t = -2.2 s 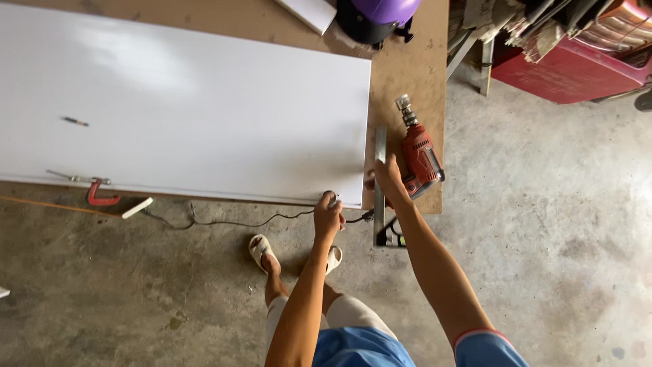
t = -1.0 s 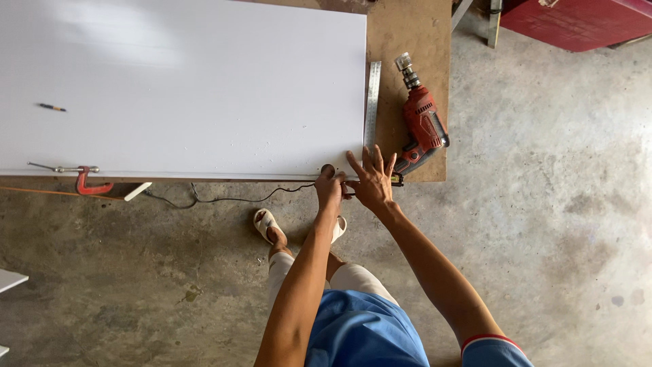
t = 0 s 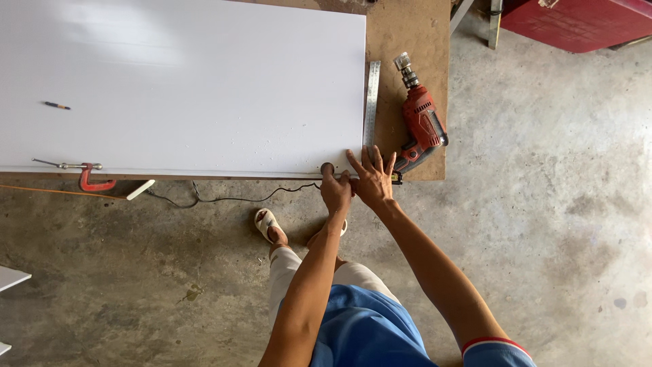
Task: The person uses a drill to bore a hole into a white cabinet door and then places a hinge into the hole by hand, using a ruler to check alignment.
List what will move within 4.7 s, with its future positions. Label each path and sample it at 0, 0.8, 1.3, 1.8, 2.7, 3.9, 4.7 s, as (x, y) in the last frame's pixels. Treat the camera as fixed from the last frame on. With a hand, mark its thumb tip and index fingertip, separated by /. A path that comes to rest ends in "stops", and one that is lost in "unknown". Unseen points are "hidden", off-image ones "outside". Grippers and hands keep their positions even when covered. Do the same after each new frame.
left hand: (345, 171)/(338, 170) (349, 172)/(332, 173) (319, 182)/(318, 173) (254, 181)/(254, 168) (226, 178)/(230, 168) (328, 175)/(333, 176) (327, 171)/(326, 165)

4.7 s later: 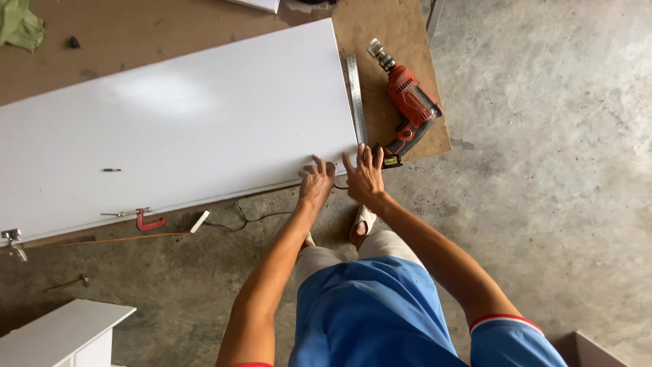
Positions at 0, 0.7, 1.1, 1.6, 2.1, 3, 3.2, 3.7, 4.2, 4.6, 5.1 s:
metal cabinet hinge: hidden hidden hidden hidden hidden outside outside outside (56, 212) (169, 218) (334, 169)
left hand: (325, 170)/(324, 164) (285, 307)/(289, 301) (300, 318)/(305, 314) (293, 316)/(298, 310) (293, 316)/(297, 311) (293, 318)/(298, 313) (265, 322)/(270, 313) outside outside (183, 228)/(187, 219) (325, 184)/(327, 162)
right hand: (349, 188)/(344, 158) (317, 172)/(328, 171) (313, 173)/(319, 170) (316, 173)/(321, 170) (314, 175)/(321, 170) (310, 169)/(321, 162) (323, 172)/(332, 166) unknown

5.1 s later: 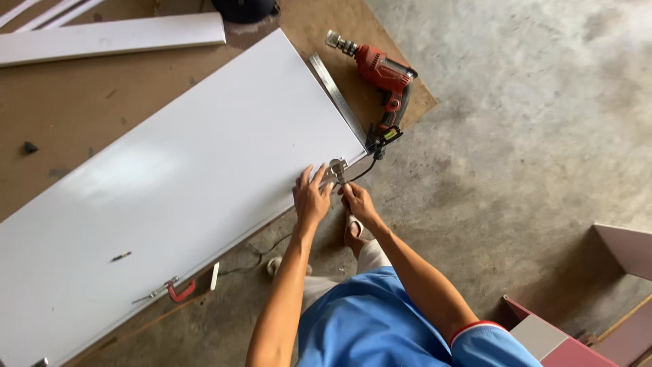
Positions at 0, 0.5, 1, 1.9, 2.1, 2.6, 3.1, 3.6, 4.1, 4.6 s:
left hand: (333, 188)/(326, 167) (342, 181)/(330, 166) (345, 180)/(330, 167) (351, 180)/(332, 165) (350, 180)/(332, 165) (350, 179)/(332, 165) (349, 180)/(332, 167) (349, 182)/(333, 167) (354, 182)/(333, 168) (345, 185)/(331, 170)
right hand: (343, 187)/(336, 197) (340, 181)/(337, 193) (341, 182)/(337, 194) (344, 181)/(341, 193) (344, 180)/(341, 192) (346, 165)/(337, 149) (341, 169)/(335, 158) (345, 162)/(334, 160) (352, 167)/(334, 149) (351, 166)/(333, 148)

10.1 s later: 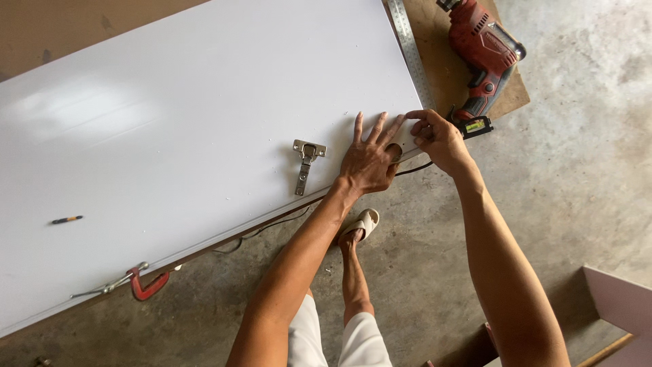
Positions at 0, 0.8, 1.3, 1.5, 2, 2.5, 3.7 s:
left hand: (398, 168)/(393, 162) (397, 155)/(409, 135) (386, 149)/(399, 131) (394, 158)/(382, 121) (389, 149)/(385, 114) (405, 167)/(396, 154) (402, 148)/(409, 151)

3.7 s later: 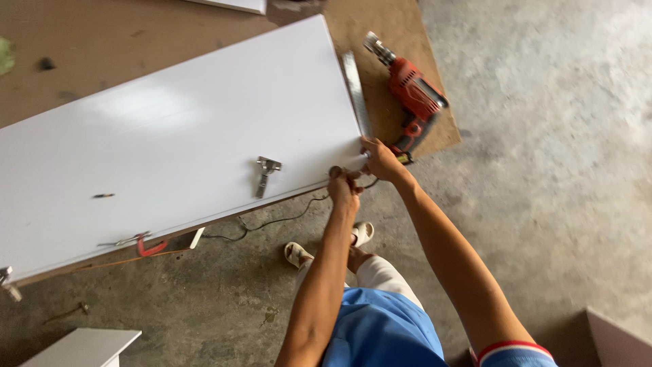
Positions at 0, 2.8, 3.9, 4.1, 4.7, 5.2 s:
small black cylindrical tool: hidden hidden (345, 174) (346, 174) (343, 174) (320, 194)
right hand: (357, 175)/(354, 141) (210, 234)/(223, 223) (338, 297)/(351, 274) (365, 277)/(372, 251) (371, 195)/(356, 167) (376, 196)/(358, 166)

